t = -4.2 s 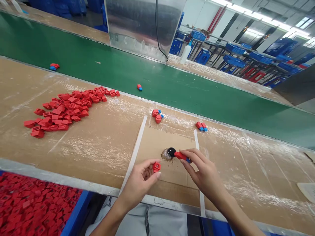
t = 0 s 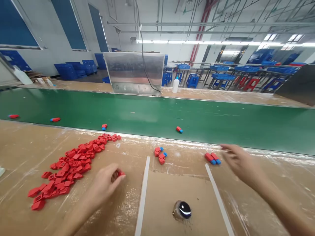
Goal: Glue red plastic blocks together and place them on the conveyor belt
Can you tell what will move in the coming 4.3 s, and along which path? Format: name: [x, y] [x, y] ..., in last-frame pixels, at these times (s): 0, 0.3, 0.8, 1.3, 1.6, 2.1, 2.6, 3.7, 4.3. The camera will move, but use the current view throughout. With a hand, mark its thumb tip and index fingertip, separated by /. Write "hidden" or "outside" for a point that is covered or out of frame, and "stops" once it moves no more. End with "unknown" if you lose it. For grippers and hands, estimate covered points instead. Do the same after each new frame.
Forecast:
red plastic block: [121, 174] [122, 196] [139, 211] [143, 213] [144, 216] [147, 222] [149, 228] outside outside
red block assembly with blue tip: [179, 130] [186, 137] [201, 154] [253, 233] [255, 235] [254, 234] outside [196, 231] [195, 231]
left hand: [122, 174]/[119, 179] [119, 191]/[126, 188] [142, 211]/[149, 200] [145, 215]/[152, 210] [134, 207]/[143, 207] [126, 207]/[136, 202] [150, 234]/[152, 223] outside outside
right hand: [215, 148]/[213, 145] [176, 131]/[177, 128] [202, 152]/[198, 149] [254, 227]/[241, 210] [254, 227]/[241, 210] [254, 227]/[243, 210] [247, 235]/[234, 215] [202, 225]/[194, 211] [202, 222]/[195, 211]

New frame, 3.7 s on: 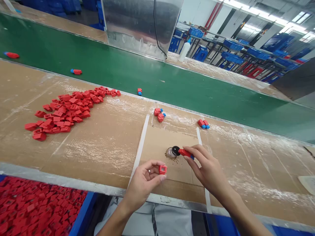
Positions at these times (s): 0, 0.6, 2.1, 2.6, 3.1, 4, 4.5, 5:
red plastic block: [162, 169] [165, 172] [164, 177] hidden hidden hidden hidden hidden
red block assembly with blue tip: [186, 153] [187, 151] [173, 177] hidden hidden hidden hidden hidden
red plastic block: hidden hidden hidden hidden [120, 88] [143, 152] [169, 170] [168, 172]
red block assembly with blue tip: [140, 92] [140, 92] [140, 92] [140, 92] [140, 92] [190, 100] [216, 147] [195, 155]
left hand: [167, 175]/[166, 166] [168, 180]/[168, 169] [167, 183]/[172, 182] [133, 109]/[132, 106] [131, 90]/[128, 87] [146, 155]/[145, 149] [173, 177]/[172, 168] [171, 179]/[172, 171]
right hand: [187, 156]/[182, 149] [188, 153]/[185, 147] [175, 179]/[167, 172] unknown

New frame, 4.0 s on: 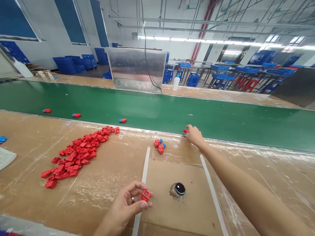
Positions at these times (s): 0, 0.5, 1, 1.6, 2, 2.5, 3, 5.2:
red plastic block: [146, 195] [176, 217] [175, 221] [176, 223] [173, 221] [173, 222] [174, 223] hidden
red block assembly with blue tip: [187, 132] [207, 187] [194, 195] [191, 197] [189, 192] [181, 221] [181, 225] hidden
left hand: [148, 200]/[147, 191] [182, 228]/[180, 215] [180, 231]/[180, 218] [181, 233]/[182, 220] [177, 231]/[177, 216] [177, 231]/[179, 219] [178, 231]/[183, 221] [116, 143]/[119, 140]
right hand: [184, 131]/[185, 128] [209, 189]/[202, 178] [196, 197]/[192, 188] [193, 199]/[188, 190] [192, 193]/[187, 185] [186, 225]/[181, 213] [186, 230]/[181, 222] [200, 137]/[199, 137]

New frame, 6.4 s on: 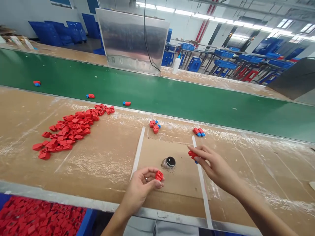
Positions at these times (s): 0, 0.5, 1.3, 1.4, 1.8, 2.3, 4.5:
red plastic block: [159, 176] [158, 179] [159, 183] [159, 183] [159, 184] [160, 184] hidden
red block assembly with blue tip: [193, 156] [177, 166] [171, 169] [171, 168] [168, 175] [163, 186] hidden
left hand: [163, 180]/[161, 174] [163, 185]/[159, 179] [163, 189]/[162, 184] [163, 189]/[162, 184] [163, 189]/[163, 183] [164, 191]/[165, 183] [113, 124]/[117, 124]
right hand: [195, 155]/[186, 148] [183, 166]/[177, 159] [180, 168]/[174, 162] [179, 168]/[174, 161] [177, 176]/[171, 167] [170, 188]/[164, 179] [192, 118]/[191, 117]

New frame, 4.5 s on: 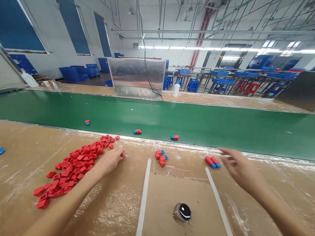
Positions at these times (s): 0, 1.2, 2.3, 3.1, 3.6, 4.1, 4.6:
red plastic block: [123, 155] [161, 210] outside outside outside outside outside
red block assembly with blue tip: [175, 138] [217, 199] [202, 230] [196, 227] [195, 223] outside outside
left hand: [121, 157]/[125, 157] [165, 217]/[167, 207] outside outside outside outside outside
right hand: [205, 148]/[204, 146] [210, 187]/[210, 188] [204, 225]/[200, 219] [202, 221]/[197, 212] [200, 218]/[195, 210] [202, 234]/[197, 223] outside

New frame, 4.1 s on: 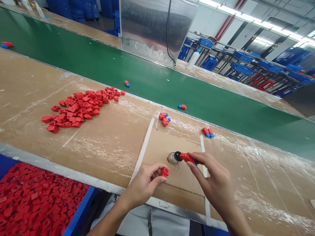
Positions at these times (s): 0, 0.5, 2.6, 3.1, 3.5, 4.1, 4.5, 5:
red block assembly with blue tip: [188, 158] [174, 174] hidden hidden hidden hidden hidden hidden
red plastic block: hidden hidden [115, 96] [116, 104] [137, 126] [167, 169] [166, 172] [167, 172]
red block assembly with blue tip: [183, 107] [183, 107] [183, 107] [215, 103] [256, 119] [202, 158] [193, 159] [190, 160]
left hand: [165, 179]/[170, 177] [166, 179]/[173, 173] [116, 99]/[115, 97] [117, 108]/[116, 107] [142, 129]/[141, 126] [171, 176]/[170, 169] [170, 179]/[170, 172] [170, 179]/[170, 173]
right hand: [190, 163]/[188, 157] [176, 178]/[173, 172] [242, 135]/[238, 137] [203, 115]/[205, 116] [226, 127]/[219, 126] [197, 157]/[193, 151] [189, 159]/[187, 155] [188, 161]/[186, 157]

